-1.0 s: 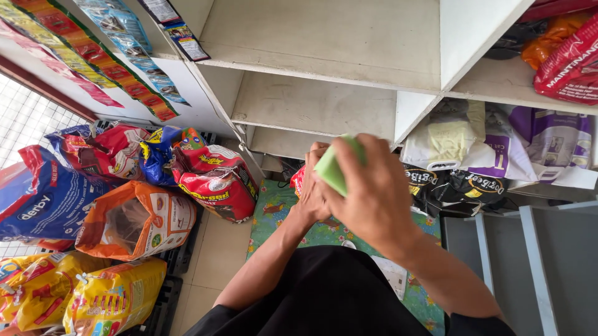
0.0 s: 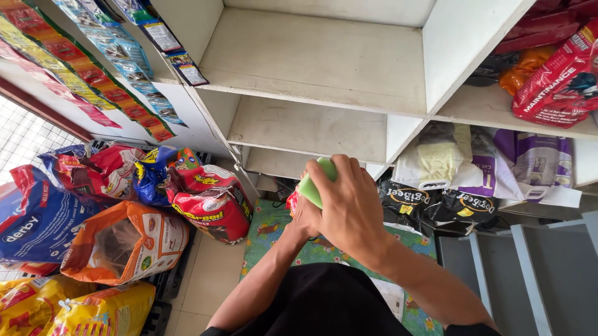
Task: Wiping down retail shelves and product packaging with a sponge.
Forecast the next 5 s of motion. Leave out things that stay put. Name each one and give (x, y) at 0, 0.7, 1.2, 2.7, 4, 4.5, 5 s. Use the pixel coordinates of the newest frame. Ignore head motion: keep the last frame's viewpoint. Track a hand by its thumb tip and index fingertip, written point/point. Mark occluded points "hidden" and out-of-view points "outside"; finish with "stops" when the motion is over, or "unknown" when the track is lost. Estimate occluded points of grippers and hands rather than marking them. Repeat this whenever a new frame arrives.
green sponge: (317, 182) (382, 210) hidden (336, 166) (364, 227) (367, 235) (374, 221)
small red Enertone feed bag: (293, 202) (326, 199) (346, 217) (305, 191) (307, 204) (335, 219) (329, 190)
left hand: (342, 204)/(336, 171) (309, 224)/(304, 191) (345, 266)/(361, 241) (339, 198)/(328, 171) (298, 182)/(330, 153) (314, 160)/(337, 170) (305, 183)/(307, 178)
right hand: (308, 191)/(310, 165) (378, 180)/(373, 185) (363, 191)/(358, 199) (318, 170)/(330, 137) (358, 223)/(338, 195) (351, 250)/(344, 226) (349, 224)/(353, 208)

